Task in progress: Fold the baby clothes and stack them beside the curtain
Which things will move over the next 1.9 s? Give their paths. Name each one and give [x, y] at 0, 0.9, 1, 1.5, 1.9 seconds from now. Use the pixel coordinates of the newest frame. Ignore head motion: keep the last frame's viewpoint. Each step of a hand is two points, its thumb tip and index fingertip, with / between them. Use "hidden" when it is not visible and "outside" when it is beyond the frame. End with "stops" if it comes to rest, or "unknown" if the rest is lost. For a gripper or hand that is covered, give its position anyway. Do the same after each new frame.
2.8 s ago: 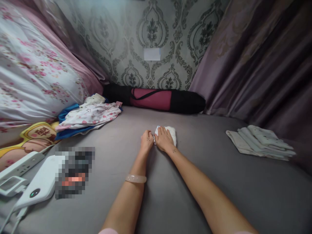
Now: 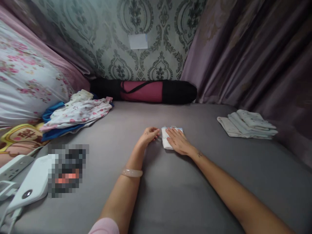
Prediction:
small white folded baby garment: [172, 138] [172, 138] [175, 138] [174, 140] [181, 142]
left hand: [160, 130]/[160, 131] [161, 131]/[161, 132] [164, 131]/[162, 132] [178, 136]/[175, 133] [183, 137]/[180, 130]
right hand: [168, 139]/[166, 131] [171, 129]/[167, 126] [184, 130]/[181, 131] [180, 136]/[180, 139] [187, 136]/[183, 134]

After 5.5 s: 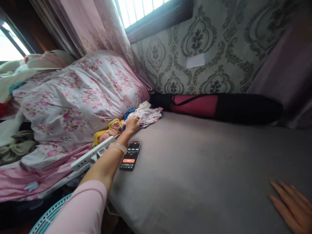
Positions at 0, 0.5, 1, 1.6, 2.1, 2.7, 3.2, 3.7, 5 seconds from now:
pink heart-print baby shirt: [145, 116] [146, 116] [156, 114] [202, 122] [253, 145] [260, 208] [260, 211] [293, 206] [279, 116]
left hand: [139, 121]/[141, 120] [130, 123]/[129, 120] [154, 111]/[151, 112] [197, 105]/[192, 105] [264, 106]/[247, 108] [226, 142]/[217, 149] [237, 177]/[227, 153] [223, 158]/[222, 158] [250, 79]/[238, 88]

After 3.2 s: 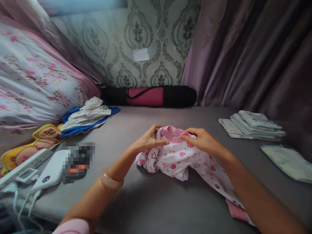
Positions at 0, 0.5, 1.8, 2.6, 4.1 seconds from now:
pink heart-print baby shirt: [175, 156] [185, 145] [178, 97] [182, 104] [168, 163]
left hand: [167, 142]/[164, 129] [158, 132]/[158, 132] [162, 71]/[159, 78] [159, 65]/[157, 69] [156, 124]/[154, 126]
right hand: [182, 135]/[181, 138] [195, 123]/[191, 121] [201, 65]/[202, 75] [220, 57]/[212, 66] [182, 126]/[182, 128]

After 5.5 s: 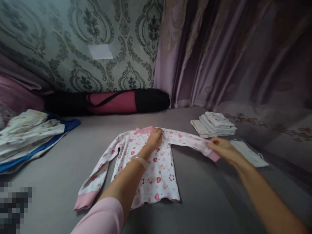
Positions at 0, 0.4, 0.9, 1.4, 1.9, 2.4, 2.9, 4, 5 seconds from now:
pink heart-print baby shirt: [149, 166] [150, 166] [150, 167] [156, 165] [148, 161] [143, 164] [147, 159] [148, 163] [146, 168]
left hand: [161, 134]/[164, 132] [171, 141]/[165, 129] [170, 140]/[165, 129] [165, 143]/[164, 132] [87, 176]/[83, 174] [88, 186]/[84, 189] [56, 154]/[64, 152] [66, 141]/[62, 142] [133, 130]/[133, 131]
right hand: [204, 143]/[207, 145] [210, 137]/[210, 135] [170, 131]/[166, 131] [165, 135]/[166, 130] [162, 133]/[163, 128] [126, 138]/[121, 135] [119, 142]/[121, 135] [115, 144]/[120, 134] [154, 127]/[153, 128]

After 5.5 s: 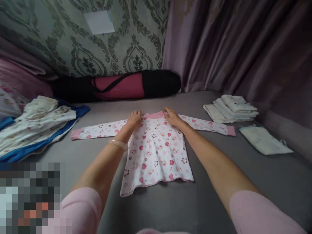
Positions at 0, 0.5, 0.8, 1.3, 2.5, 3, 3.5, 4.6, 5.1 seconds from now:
pink heart-print baby shirt: [156, 151] [153, 143] [154, 147] [155, 148] [159, 150] [158, 150] [159, 149] [160, 153] [160, 152]
left hand: [142, 119]/[142, 114] [185, 163]/[182, 166] [191, 174]/[187, 174] [188, 173]/[187, 177] [203, 171]/[202, 172] [215, 193]/[208, 180] [163, 200]/[165, 188] [113, 191]/[116, 172] [115, 194]/[122, 183]
right hand: [166, 114]/[164, 110] [187, 129]/[186, 133] [180, 129]/[184, 135] [182, 131]/[183, 134] [185, 128]/[183, 128] [171, 136]/[169, 126] [184, 167]/[176, 152] unknown

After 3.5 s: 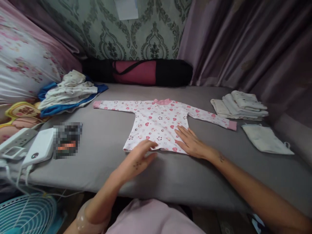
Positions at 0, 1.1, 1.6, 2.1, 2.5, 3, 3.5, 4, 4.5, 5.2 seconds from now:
pink heart-print baby shirt: [160, 125] [159, 126] [160, 126] [160, 126] [161, 126] [162, 128] [159, 125] [159, 126] [158, 125] [159, 109]
left hand: [154, 154]/[158, 147] [119, 142]/[123, 131] [120, 145]/[126, 142] [121, 145]/[128, 138] [116, 148]/[121, 136] [115, 149]/[118, 139] [135, 126]/[133, 128] [130, 129]/[127, 136] [129, 131]/[131, 129] [128, 116]/[126, 113]

